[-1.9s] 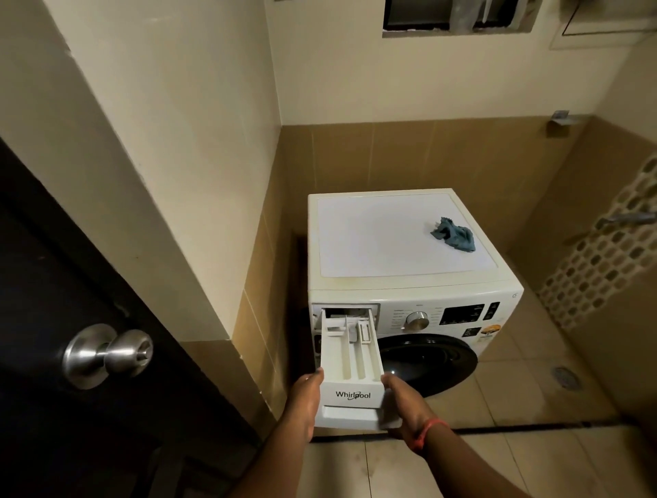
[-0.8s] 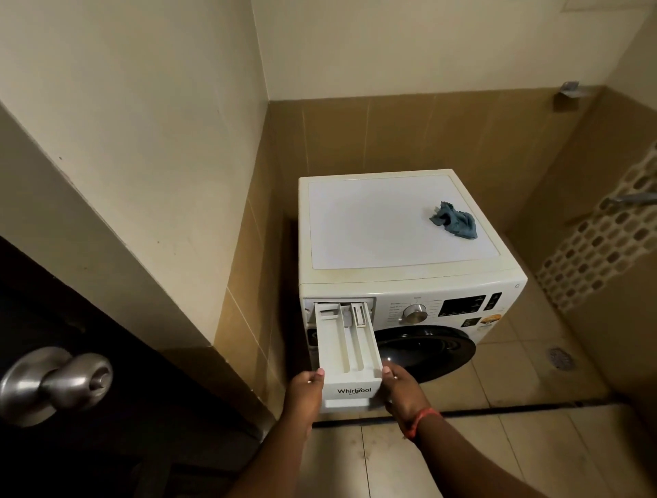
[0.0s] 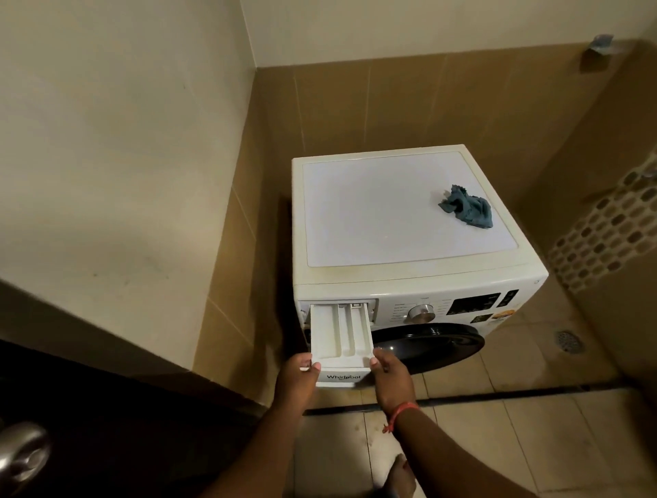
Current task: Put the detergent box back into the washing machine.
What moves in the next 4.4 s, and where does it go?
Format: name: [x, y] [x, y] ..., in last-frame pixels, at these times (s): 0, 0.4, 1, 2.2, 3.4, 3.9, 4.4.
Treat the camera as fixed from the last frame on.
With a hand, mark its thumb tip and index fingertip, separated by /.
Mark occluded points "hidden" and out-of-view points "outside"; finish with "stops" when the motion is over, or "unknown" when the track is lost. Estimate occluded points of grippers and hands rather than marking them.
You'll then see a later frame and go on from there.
white detergent drawer: [342, 347] [341, 348] [342, 332] [339, 313] [345, 347] [345, 339] [340, 314]
left hand: [317, 365]/[313, 357] [317, 364]/[316, 357] [311, 331]/[291, 300] [276, 296]/[288, 317] [316, 362]/[292, 365] [328, 357]/[312, 299] [323, 306]/[319, 259]
right hand: [373, 362]/[370, 353] [372, 360]/[367, 347] [365, 339]/[367, 309] [369, 299]/[367, 314] [373, 367]/[398, 374] [375, 356]/[389, 298] [365, 306]/[371, 257]

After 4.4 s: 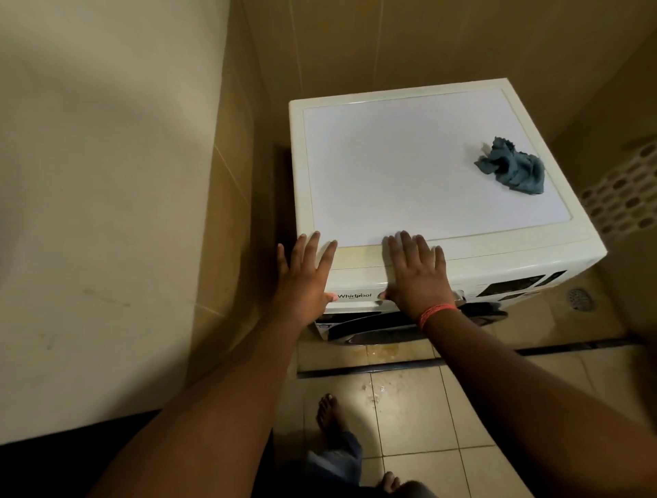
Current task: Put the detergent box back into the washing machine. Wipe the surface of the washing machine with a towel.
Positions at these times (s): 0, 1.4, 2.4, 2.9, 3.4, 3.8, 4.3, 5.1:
blue cloth towel: [512, 166] [510, 158] [475, 227] [503, 214] [583, 160] [576, 171] [583, 172] [541, 216]
left hand: [336, 296]/[330, 240] [484, 198]/[472, 195] [445, 199]/[429, 190] [476, 203]/[456, 179] [565, 164]/[562, 148] [566, 168]/[562, 148] [556, 163]/[553, 173] [495, 245]/[468, 226]
right hand: [385, 295]/[395, 237] [519, 155]/[520, 147] [503, 215]/[494, 206] [515, 208]/[511, 182] [602, 160]/[605, 101] [600, 165]/[589, 123] [615, 149]/[615, 151] [538, 242]/[513, 219]

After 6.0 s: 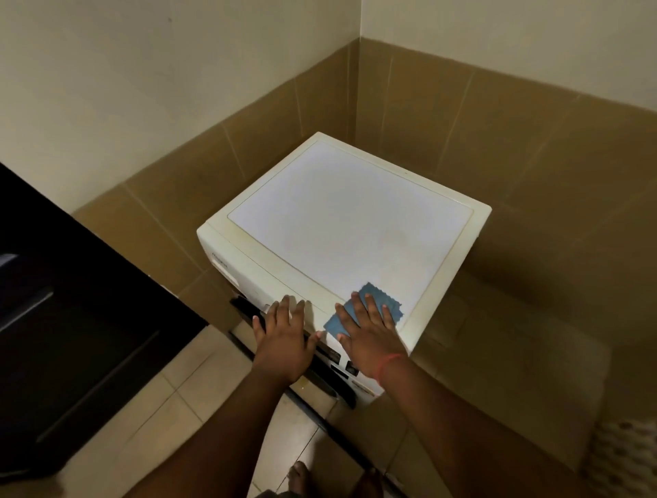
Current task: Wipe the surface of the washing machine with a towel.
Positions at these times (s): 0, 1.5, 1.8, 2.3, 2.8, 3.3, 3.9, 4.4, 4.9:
blue cloth towel: [364, 313] [339, 296] [374, 320] [378, 326] [409, 284] [409, 281] [431, 253] [449, 235] [463, 219]
left hand: [319, 327]/[300, 296] [309, 338]/[270, 338] [299, 353]/[258, 355] [313, 336]/[275, 334] [331, 326]/[295, 318] [359, 307]/[323, 294] [390, 279]/[358, 262] [396, 271]/[366, 254] [391, 279]/[359, 264]
right hand: [344, 334]/[343, 310] [336, 319]/[315, 303] [375, 353]/[347, 333] [383, 364]/[352, 337] [401, 306]/[384, 281] [405, 312]/[385, 289] [422, 274]/[407, 255] [440, 250]/[426, 228] [446, 235]/[441, 214]

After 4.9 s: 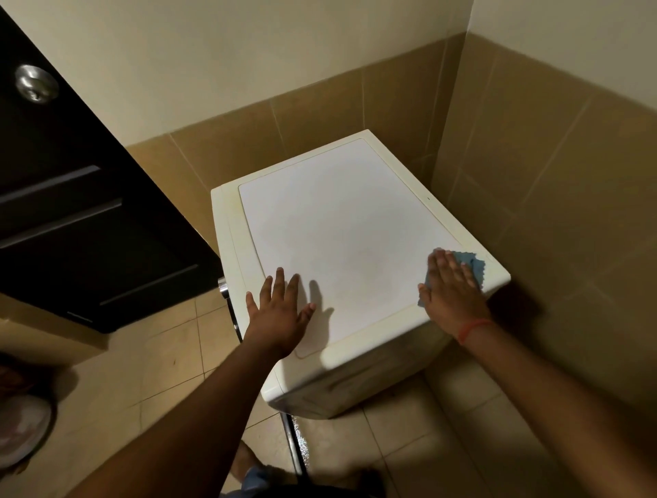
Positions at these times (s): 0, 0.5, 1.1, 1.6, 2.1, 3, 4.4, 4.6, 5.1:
blue cloth towel: [457, 274] [478, 266] [431, 271] [321, 317] [289, 313] [250, 288] [326, 262] [312, 283] [367, 254]
left hand: [312, 301]/[295, 272] [300, 301]/[281, 273] [266, 310]/[245, 283] [271, 304]/[251, 279] [228, 321]/[206, 300] [203, 286]/[194, 267] [262, 266]/[241, 246] [264, 268]/[243, 248] [292, 261]/[276, 237]
right hand: [424, 283]/[435, 258] [457, 264]/[473, 244] [405, 284]/[414, 260] [297, 347]/[298, 313] [267, 338]/[267, 306] [223, 309]/[231, 283] [311, 281]/[309, 255] [307, 311]/[295, 286] [348, 272]/[351, 246]

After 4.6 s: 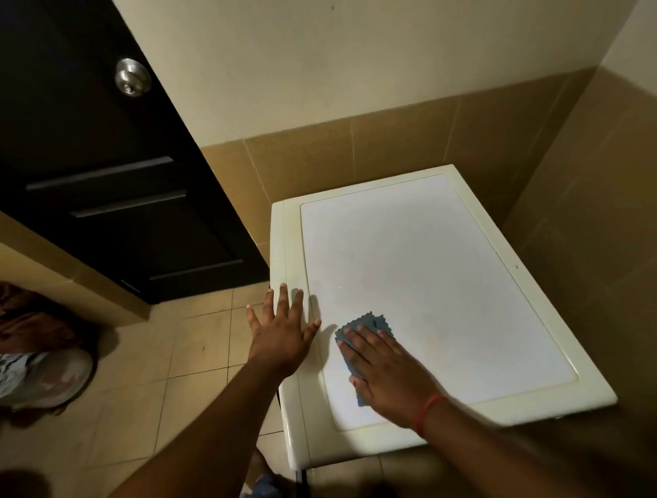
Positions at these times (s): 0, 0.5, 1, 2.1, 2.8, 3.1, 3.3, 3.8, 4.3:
blue cloth towel: [365, 344] [433, 324] [483, 318] [485, 323] [420, 314] [381, 319] [331, 331] [289, 293] [315, 278]
left hand: [317, 317]/[298, 286] [349, 317]/[335, 282] [381, 316]/[366, 281] [386, 324]/[367, 287] [318, 325]/[301, 291] [288, 328]/[273, 295] [273, 328]/[259, 298] [231, 306]/[228, 278] [247, 292]/[245, 266]
right hand: [355, 377]/[345, 342] [409, 341]/[416, 308] [464, 333]/[465, 302] [463, 340]/[464, 307] [400, 328]/[407, 297] [360, 335]/[368, 303] [317, 350]/[316, 317] [276, 309]/[277, 284] [301, 293]/[305, 267]

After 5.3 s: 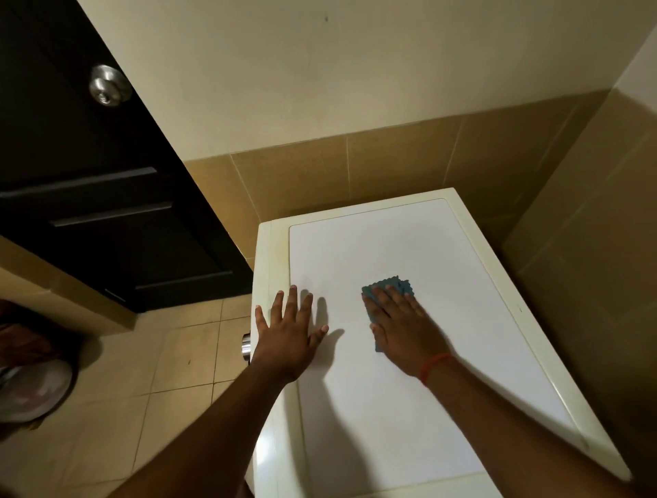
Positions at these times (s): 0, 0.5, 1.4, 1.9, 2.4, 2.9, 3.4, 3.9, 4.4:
blue cloth towel: [388, 303] [455, 303] [480, 292] [363, 309] [295, 307] [272, 281] [306, 282] [375, 287] [456, 283]
left hand: [324, 324]/[307, 289] [343, 327]/[328, 291] [324, 329]/[309, 294] [277, 332]/[260, 299] [238, 319]/[227, 291] [216, 315]/[209, 289] [222, 304]/[215, 279] [261, 317]/[249, 286] [299, 317]/[284, 287]
right hand: [378, 325]/[373, 297] [437, 320]/[436, 292] [460, 301]/[465, 279] [350, 335]/[346, 304] [274, 329]/[278, 300] [256, 297]/[259, 273] [294, 300]/[293, 273] [355, 301]/[361, 274] [435, 292]/[442, 270]

